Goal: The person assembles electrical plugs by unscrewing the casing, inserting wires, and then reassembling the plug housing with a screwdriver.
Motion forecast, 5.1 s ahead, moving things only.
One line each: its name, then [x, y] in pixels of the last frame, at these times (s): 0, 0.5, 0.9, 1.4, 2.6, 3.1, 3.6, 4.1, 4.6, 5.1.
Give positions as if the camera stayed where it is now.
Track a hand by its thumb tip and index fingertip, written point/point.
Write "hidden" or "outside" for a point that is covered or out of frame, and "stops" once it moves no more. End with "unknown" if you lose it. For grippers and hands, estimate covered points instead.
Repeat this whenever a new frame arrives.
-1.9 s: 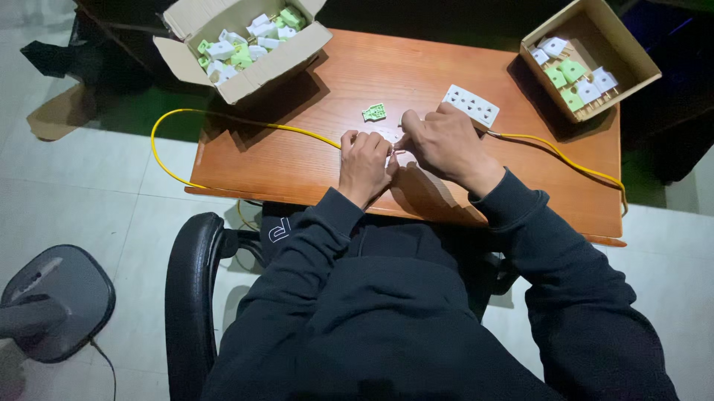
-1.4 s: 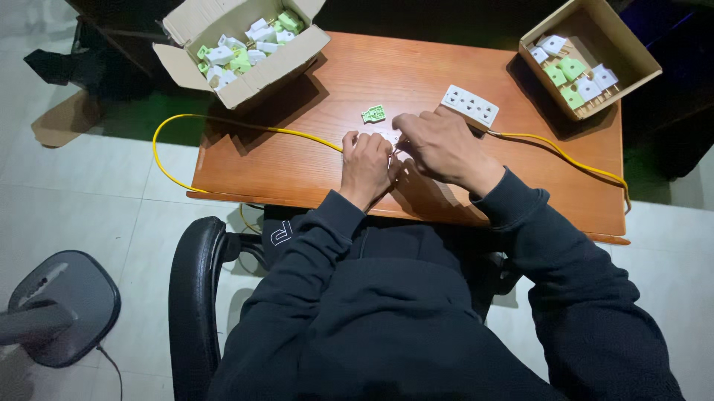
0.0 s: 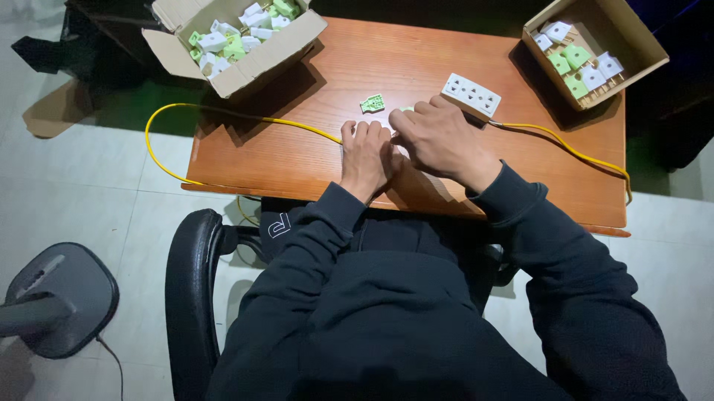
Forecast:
yellow and orange screwdriver: [399, 134] [399, 135] [408, 129] [420, 122] hidden hidden hidden hidden hidden hidden
yellow power cable: [277, 121] [277, 122] [277, 122] [277, 123] [254, 108] stops
left hand: [395, 146]/[385, 146] [393, 152]/[384, 145] [393, 152]/[385, 145] [392, 153]/[387, 146] [373, 110]/[371, 103] [380, 121]/[370, 114] [369, 118]/[372, 115] [367, 118]/[370, 104] stops
right hand: [396, 134]/[406, 129] [404, 128]/[411, 122] [392, 133]/[410, 130] [405, 126]/[429, 128] [415, 123]/[416, 112] [386, 99]/[382, 108] [387, 112]/[383, 110] [392, 101]/[385, 107] [385, 110]/[387, 116] [388, 101]/[385, 105]

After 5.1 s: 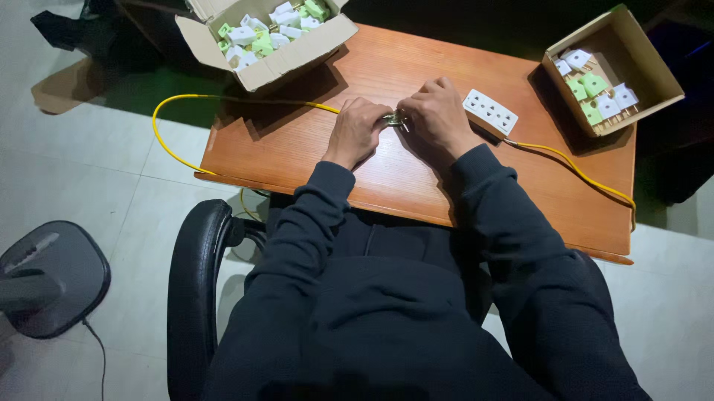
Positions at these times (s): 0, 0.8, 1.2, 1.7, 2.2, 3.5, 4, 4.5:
green plug cover half: hidden hidden hidden hidden hidden [425, 119] [427, 115] [410, 110]
right hand: [408, 108]/[404, 112] [407, 119]/[409, 122] [407, 115]/[403, 121] [402, 114]/[402, 115] [406, 119]/[405, 121] [441, 129]/[430, 119] [443, 120]/[439, 119] [412, 125]/[408, 101]

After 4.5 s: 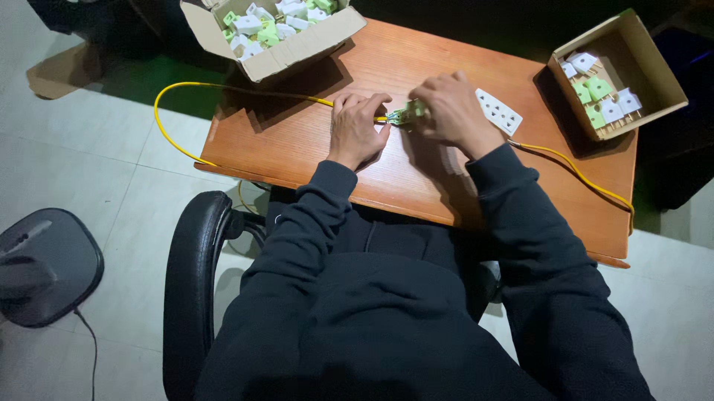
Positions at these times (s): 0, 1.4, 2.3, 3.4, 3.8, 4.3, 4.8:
green plug cover half: [414, 109] [402, 117] [398, 109] [396, 109] [396, 105] [404, 111] [398, 107]
yellow power cable: [276, 95] [279, 95] [281, 93] [289, 94] [286, 93] [295, 109] [292, 108]
left hand: [388, 123]/[391, 101] [395, 130]/[392, 120] [402, 117]/[397, 111] [398, 115]/[400, 110] [394, 109]/[398, 107] [405, 117]/[407, 106] [397, 110]/[399, 102]
right hand: [415, 124]/[412, 99] [403, 128]/[400, 107] [404, 121]/[404, 107] [398, 115]/[399, 105] [419, 130]/[415, 122] [411, 129]/[419, 128] [416, 127]/[410, 124]

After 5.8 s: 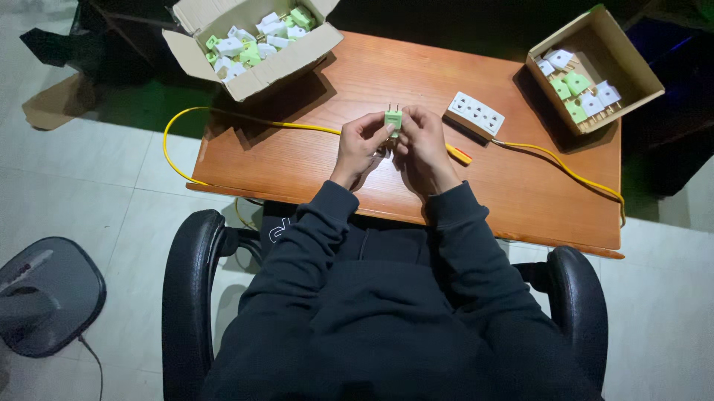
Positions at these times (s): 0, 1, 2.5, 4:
yellow and orange screwdriver: [455, 153] [455, 153] [429, 148] [435, 145]
left hand: [395, 126]/[395, 113] [388, 123]/[389, 117] [396, 132]/[386, 123] [398, 137]/[390, 128]
right hand: [399, 114]/[397, 117] [401, 125]/[405, 113] [430, 154]/[430, 147] [428, 146]/[449, 138]

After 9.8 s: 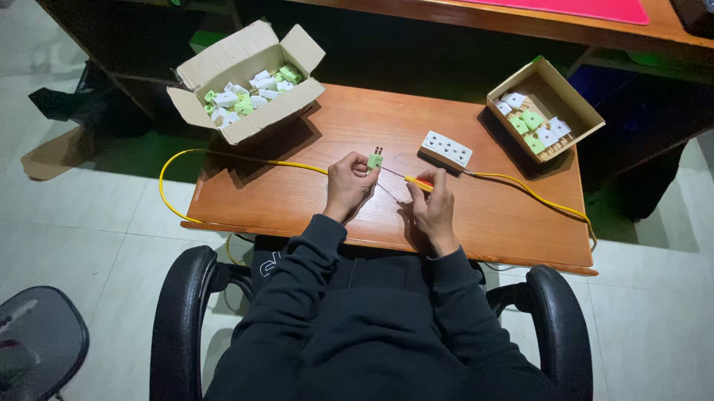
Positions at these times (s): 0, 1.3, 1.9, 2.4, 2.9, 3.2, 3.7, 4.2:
yellow and orange screwdriver: [411, 180] [411, 177] [412, 182] [413, 182] [412, 181] [416, 176] [397, 162] [393, 166]
left hand: [377, 171]/[370, 164] [377, 172]/[372, 165] [378, 173]/[372, 165] [378, 176]/[374, 166] [378, 174]/[374, 165] [374, 170]/[370, 156] [366, 158]/[370, 143] [380, 170]/[383, 155]
right hand: [409, 181]/[422, 176] [413, 177]/[423, 177] [410, 181]/[422, 183] [412, 177]/[422, 181] [411, 181]/[422, 179] [418, 174]/[426, 172] [402, 171]/[398, 163] [392, 175]/[393, 156]

